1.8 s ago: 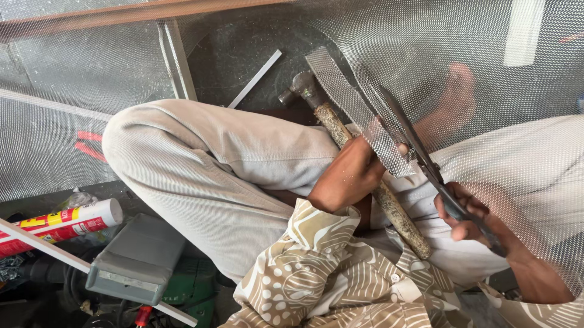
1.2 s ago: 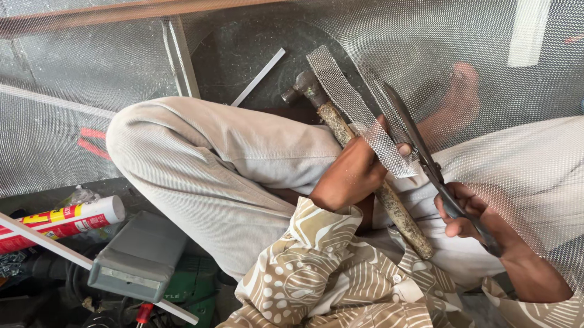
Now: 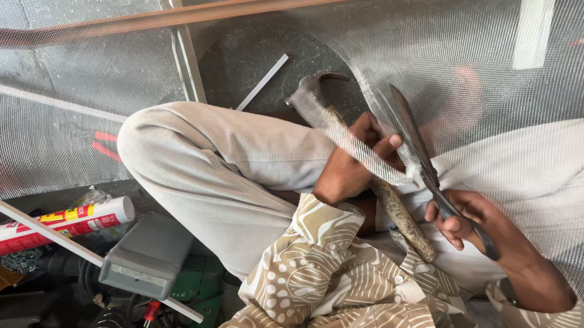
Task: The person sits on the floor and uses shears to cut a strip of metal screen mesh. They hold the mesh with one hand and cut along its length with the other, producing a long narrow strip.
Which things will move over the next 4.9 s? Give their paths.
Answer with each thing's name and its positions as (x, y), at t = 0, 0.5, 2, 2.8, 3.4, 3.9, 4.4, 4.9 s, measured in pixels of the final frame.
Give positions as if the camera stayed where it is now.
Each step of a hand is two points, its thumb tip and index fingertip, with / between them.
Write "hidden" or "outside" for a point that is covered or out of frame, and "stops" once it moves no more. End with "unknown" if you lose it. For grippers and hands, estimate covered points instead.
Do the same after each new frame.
large dark metal shears: (429, 173) (427, 169) (424, 168) (425, 168) (428, 172) (429, 172) (419, 175) (437, 198)
metal screen mesh sheet: (445, 88) (448, 89) (448, 89) (451, 88) (455, 91) (455, 91) (454, 93) (424, 92)
left hand: (396, 139)/(391, 134) (389, 142)/(390, 113) (393, 143)/(387, 119) (386, 142)/(390, 114) (385, 144)/(386, 113) (383, 148)/(385, 123) (387, 144)/(388, 132) (390, 156)/(386, 162)
right hand: (448, 224)/(432, 217) (442, 216)/(426, 211) (436, 215)/(435, 210) (444, 217)/(431, 204) (474, 203)/(436, 198) (446, 229)/(443, 214) (430, 228)/(423, 220) (455, 243)/(448, 249)

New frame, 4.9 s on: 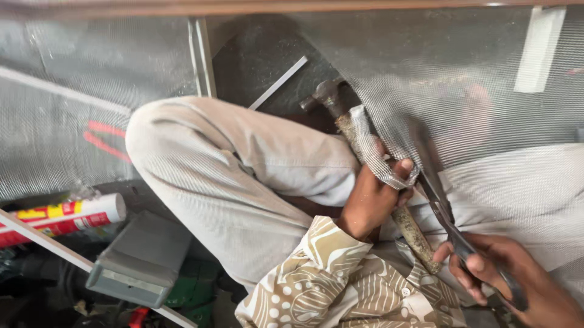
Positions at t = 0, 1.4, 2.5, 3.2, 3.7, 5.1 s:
large dark metal shears: (442, 208) (467, 198) (471, 198) (472, 195) (476, 194) (463, 192)
metal screen mesh sheet: (452, 100) (434, 88) (428, 93) stops
left hand: (409, 162)/(402, 168) (414, 177)/(416, 161) (411, 184)/(415, 174) (412, 185)/(419, 174) (404, 192)/(415, 174) (411, 189)/(417, 179)
right hand: (461, 253)/(449, 259) (480, 258)/(484, 244) (487, 268)/(488, 244) (485, 265)/(493, 246) (485, 258)/(498, 243) (474, 266)/(482, 243)

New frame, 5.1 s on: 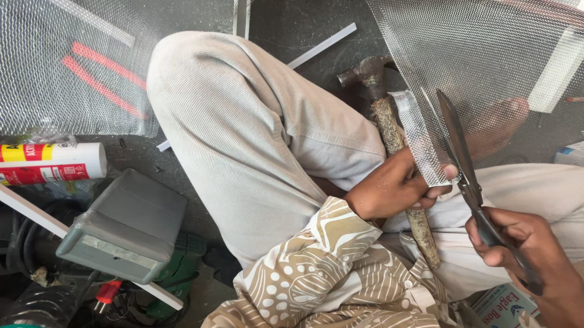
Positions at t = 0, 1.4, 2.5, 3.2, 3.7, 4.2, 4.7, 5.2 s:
large dark metal shears: (470, 189) (458, 186) (453, 186) (452, 184) (450, 183) (443, 179) (440, 181) (438, 163)
metal screen mesh sheet: (484, 80) (481, 83) (482, 83) (475, 86) stops
left hand: (443, 179)/(450, 170) (436, 148)/(429, 147) (429, 152)/(430, 147) (433, 152)/(430, 153) (432, 153)/(429, 158) (423, 146)/(426, 138) (414, 123)/(411, 138) (417, 126)/(415, 146)
right hand: (478, 258)/(478, 238) (469, 246)/(463, 231) (466, 250)/(460, 237) (463, 250)/(454, 228) (466, 249)/(457, 231) (448, 230)/(445, 226) (457, 244)/(445, 228) (462, 210)/(433, 211)

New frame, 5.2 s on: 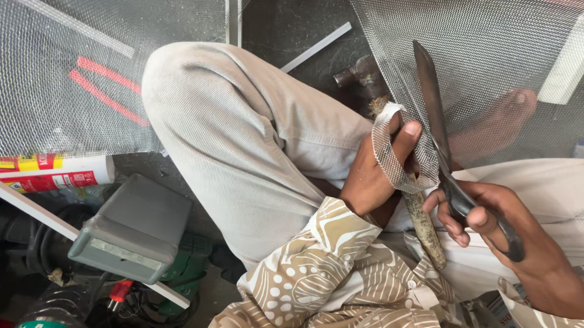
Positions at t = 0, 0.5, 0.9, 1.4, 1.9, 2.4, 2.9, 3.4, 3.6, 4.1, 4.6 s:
large dark metal shears: (444, 159) (443, 156) (443, 157) (440, 157) (438, 154) (437, 152) (439, 151) (436, 150) (436, 152) (442, 150) (449, 158)
left hand: (415, 123)/(416, 144) (415, 124)/(415, 143) (416, 125)/(420, 143) (416, 127)/(422, 138) (414, 127)/(420, 140) (413, 125)/(420, 143) (415, 126)/(424, 142) (410, 129)/(421, 139) (412, 130)/(422, 138) (420, 128)/(427, 141) (387, 109)/(377, 78)
right hand: (469, 209)/(441, 209) (458, 207)/(446, 210) (462, 218)/(448, 210) (453, 217)/(445, 214) (459, 209)/(439, 202) (453, 212)/(440, 201) (464, 215)/(446, 204) (449, 205)/(454, 206) (449, 207)/(451, 205) (445, 203)/(451, 199) (449, 225)/(460, 209)

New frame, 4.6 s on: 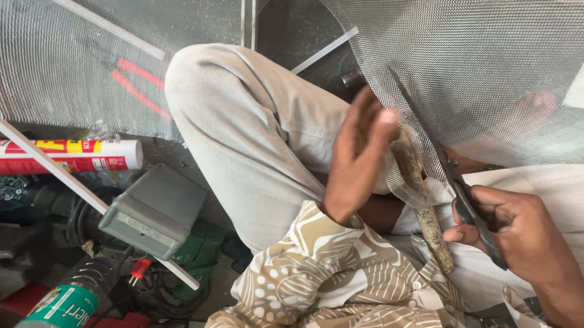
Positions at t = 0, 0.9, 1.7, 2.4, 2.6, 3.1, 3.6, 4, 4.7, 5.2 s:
large dark metal shears: (451, 169) (448, 166) (445, 156) (445, 154) (443, 155) (444, 163) (426, 143) (425, 137) (424, 139) (409, 138)
metal screen mesh sheet: (479, 84) (441, 91) (436, 89) (435, 89) (435, 89) (426, 93) (420, 90) (421, 89) (423, 86) (411, 61)
left hand: (388, 117)/(380, 88) (405, 142)/(420, 128) (403, 141)/(417, 139) (396, 141)/(414, 132) (394, 138)/(405, 145) (378, 118)/(384, 123) (376, 124)/(389, 118) (379, 125)/(391, 121) (381, 125)/(393, 118) (377, 133)/(389, 117)
right hand: (448, 235)/(460, 220) (477, 219)/(454, 206) (471, 216)/(456, 206) (461, 212)/(462, 208) (459, 207)/(462, 210) (465, 223)/(460, 210) (446, 201)/(438, 185) (439, 197)/(432, 174) (440, 195)/(430, 176) (431, 190)/(436, 182)

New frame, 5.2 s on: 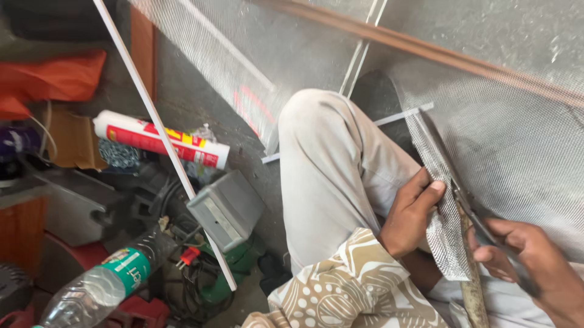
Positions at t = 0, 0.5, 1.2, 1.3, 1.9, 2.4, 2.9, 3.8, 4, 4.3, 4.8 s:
large dark metal shears: (461, 199) (468, 209) (460, 205) (460, 205) (463, 205) (469, 206) (465, 205) (475, 208) (473, 208) stops
metal screen mesh sheet: (484, 132) (495, 123) (493, 124) (492, 126) (478, 127) (482, 128) (481, 126) (480, 135) (476, 136) stops
left hand: (440, 186)/(452, 174) (433, 177)/(437, 166) (432, 175)/(425, 157) (433, 176)/(426, 159) (433, 179)/(429, 148) (436, 181)/(430, 157) (431, 181)/(427, 146) (435, 177)/(437, 175) (435, 178)/(433, 179) (435, 180)/(431, 186) (434, 182)/(434, 187)
right hand: (477, 253)/(482, 248) (469, 248)/(477, 243) (483, 257)/(462, 244) (478, 259)/(462, 244) (484, 274)/(469, 243) (482, 262)/(482, 252) (487, 266)/(473, 243) (514, 270)/(492, 254) (504, 274)/(489, 253) (492, 262)/(487, 253) (493, 276)/(476, 254)

